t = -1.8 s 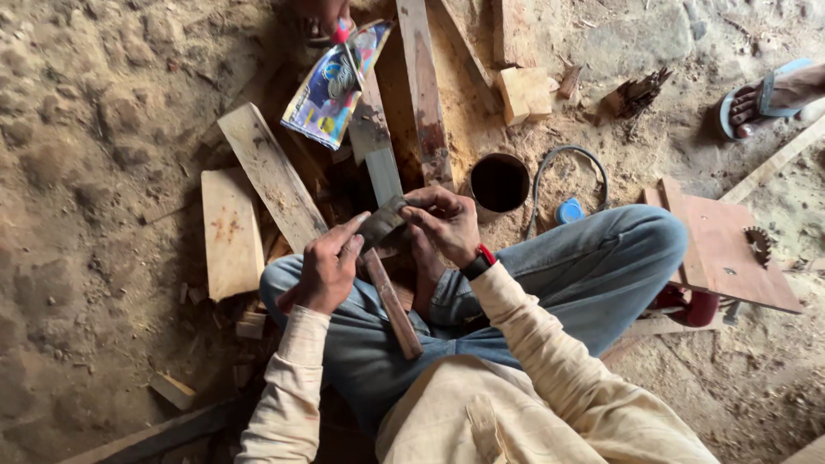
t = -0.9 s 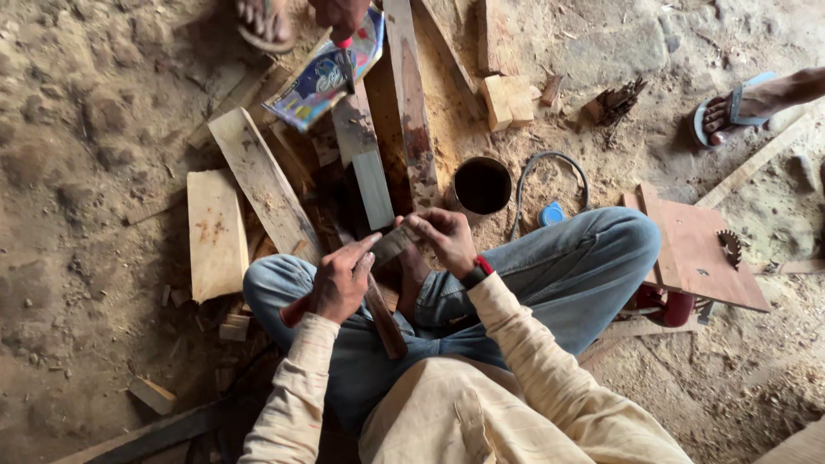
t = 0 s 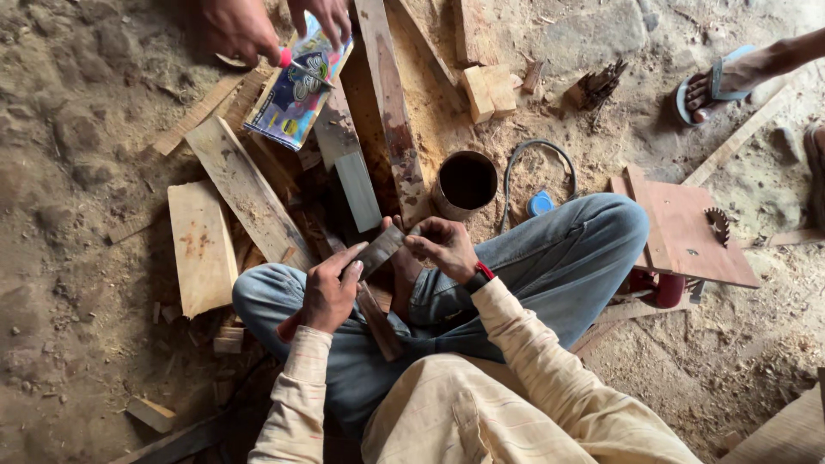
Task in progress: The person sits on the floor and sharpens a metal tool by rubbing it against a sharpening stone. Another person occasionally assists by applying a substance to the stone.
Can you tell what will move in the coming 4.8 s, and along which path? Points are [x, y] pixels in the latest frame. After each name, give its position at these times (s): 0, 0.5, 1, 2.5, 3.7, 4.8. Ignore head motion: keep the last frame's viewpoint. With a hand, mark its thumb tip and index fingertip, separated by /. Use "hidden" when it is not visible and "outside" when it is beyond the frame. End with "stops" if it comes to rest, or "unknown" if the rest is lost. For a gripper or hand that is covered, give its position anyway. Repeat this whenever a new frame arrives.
chisel with orange-red handle: [343, 281] [351, 290] [350, 290] [314, 279] [314, 215] [306, 196]
left hand: [359, 262]/[362, 243] [368, 274]/[378, 255] [368, 281]/[381, 264] [336, 256]/[338, 240] [344, 212]/[357, 188] [331, 196]/[359, 174]
right hand: [409, 237]/[410, 237] [419, 245]/[401, 239] [421, 250]/[402, 250] [390, 241]/[389, 239] [384, 217]/[374, 189] [375, 217]/[366, 178]

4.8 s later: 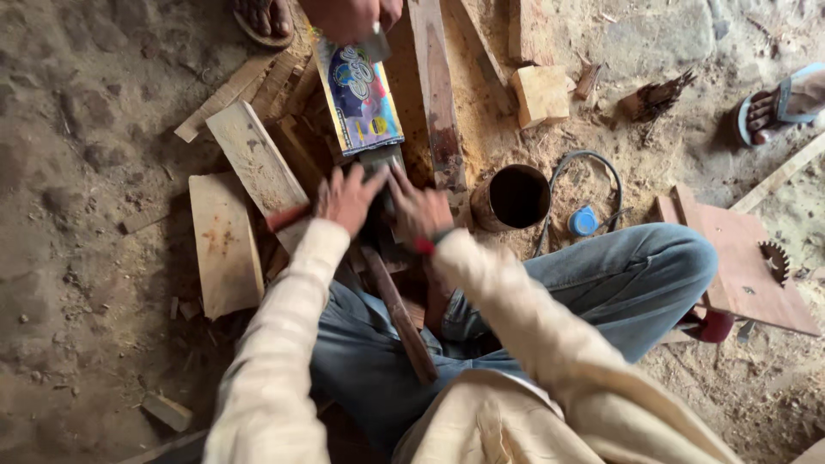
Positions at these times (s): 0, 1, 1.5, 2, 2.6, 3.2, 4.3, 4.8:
chisel with orange-red handle: [330, 201] [331, 222] [336, 240] [333, 242] [331, 210] [332, 191] [342, 239] [338, 238]
left hand: [356, 202]/[387, 180] [359, 218]/[390, 193] [363, 221]/[395, 196] [366, 219]/[396, 197] [361, 208]/[392, 182] [366, 204]/[394, 178] [374, 215]/[401, 192] [369, 215]/[398, 191]
right hand: [401, 226]/[396, 185] [411, 235]/[397, 201] [408, 243]/[397, 201] [408, 243]/[398, 207] [410, 228]/[397, 192] [405, 224]/[400, 180] [414, 244]/[404, 200] [417, 235]/[401, 199]

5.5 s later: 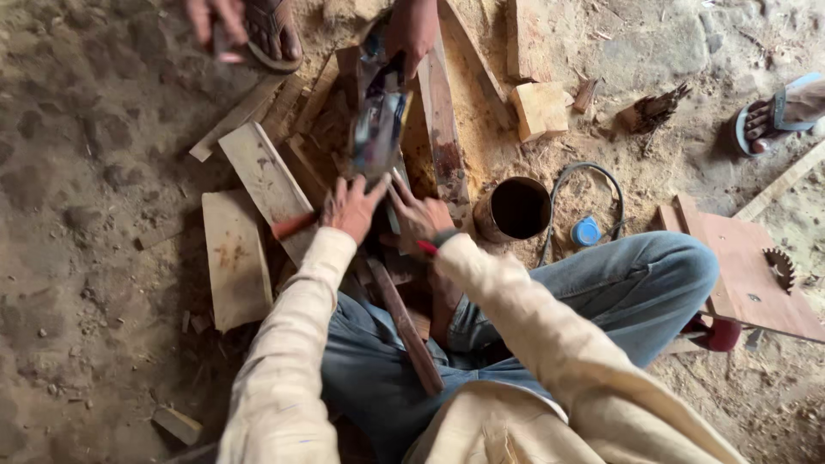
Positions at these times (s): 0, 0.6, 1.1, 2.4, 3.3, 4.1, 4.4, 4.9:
chisel with orange-red handle: [331, 211] [343, 263] [346, 267] [347, 265] [325, 232] [337, 254] [334, 241] [335, 227]
left hand: [363, 218]/[393, 192] [375, 237]/[399, 211] [377, 239]/[403, 214] [377, 240]/[403, 215] [351, 204]/[364, 180] [404, 239]/[400, 213] [401, 224]/[395, 203] [391, 211]/[399, 197]
right hand: [421, 233]/[397, 201] [418, 264]/[404, 222] [419, 254]/[403, 221] [420, 259]/[405, 222] [383, 223]/[393, 171] [410, 226]/[405, 219] [425, 230]/[424, 217] [405, 257]/[399, 214]

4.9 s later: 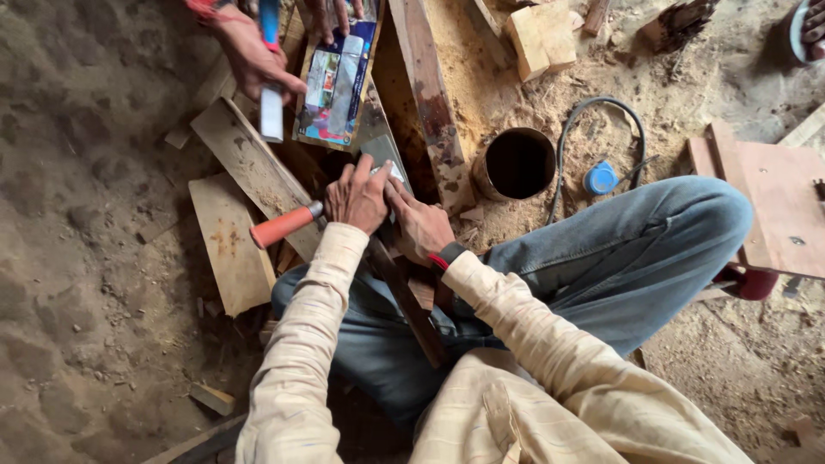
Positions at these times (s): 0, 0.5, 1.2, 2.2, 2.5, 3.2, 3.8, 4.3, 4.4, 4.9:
chisel with orange-red handle: [325, 208] [320, 190] [330, 212] [320, 190] [340, 235] [328, 192] [316, 214] [338, 259] [338, 262] [334, 270]
left hand: [382, 186]/[389, 169] [375, 180]/[384, 159] [378, 188]/[387, 165] [377, 178]/[384, 156] [385, 198]/[393, 172] [383, 177]/[390, 153] [349, 151]/[354, 137] [376, 209]/[394, 213] [374, 212]/[391, 215] [365, 224]/[374, 234]
right hand: [404, 229]/[392, 186] [397, 223]/[383, 175] [396, 238]/[388, 178] [386, 237]/[387, 166] [395, 257]/[394, 192] [403, 215]/[388, 167] [382, 198]/[371, 148] [397, 195]/[387, 175] [395, 202]/[386, 178] [401, 224]/[390, 185]

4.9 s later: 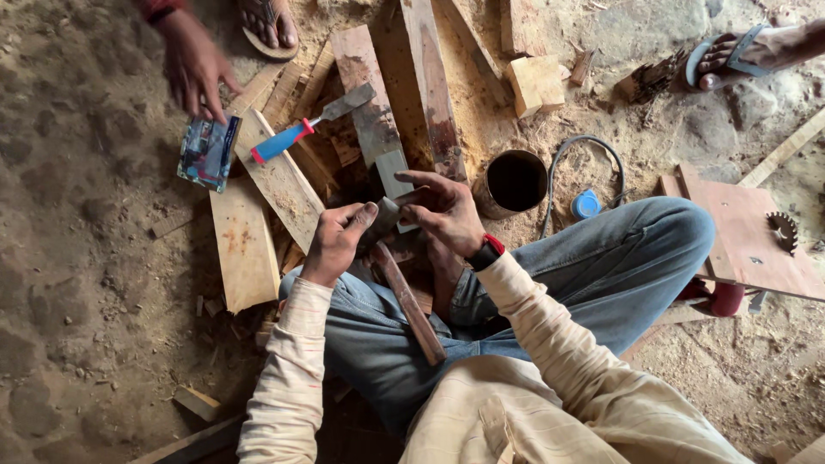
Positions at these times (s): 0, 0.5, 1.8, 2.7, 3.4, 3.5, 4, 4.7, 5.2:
chisel with orange-red handle: [340, 247] [317, 264] [339, 264] [490, 183] [259, 235] [262, 232] [258, 226] stops
chisel with blue and red handle: [312, 124] [312, 124] [312, 124] [312, 124] [312, 124] [312, 124] [300, 127] [334, 203] [336, 204]
left hand: [374, 205]/[380, 219] [372, 222]/[366, 229] [389, 221]/[393, 203] [517, 197]/[513, 198] [293, 210]/[283, 190] [283, 213]/[277, 194] [347, 119]/[347, 94] [367, 178]/[371, 161] [359, 194]/[384, 177]
right hand: [407, 208]/[400, 173] [394, 231]/[391, 221] [498, 198]/[497, 191] [536, 203]/[539, 169] [544, 192]/[570, 167] [548, 187]/[583, 163] [485, 216]/[503, 188] [404, 165]/[399, 158] [416, 189]/[409, 166]

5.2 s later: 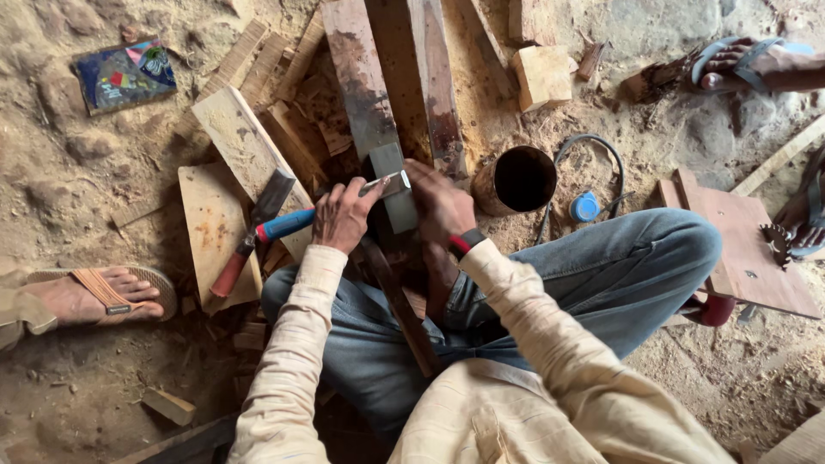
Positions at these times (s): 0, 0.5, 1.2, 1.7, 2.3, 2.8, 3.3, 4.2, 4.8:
chisel with blue and red handle: [333, 208] [318, 196] [334, 243] [328, 229] [324, 179] [330, 189] [327, 219] [324, 226] [327, 256]
left hand: [357, 197]/[385, 179] [354, 196]/[378, 176] [362, 212]/[389, 191] [362, 209]/[386, 186] [356, 186]/[384, 166] [366, 194]/[390, 175] [360, 212]/[389, 195] [353, 208]/[387, 191] [358, 223]/[383, 204]
right hand: [418, 192]/[412, 168] [407, 204]/[391, 173] [428, 217]/[402, 194] [423, 211]/[396, 182] [409, 208]/[399, 167] [421, 209]/[402, 170] [421, 224]/[401, 187] [419, 230]/[396, 194] [429, 235]/[398, 208]

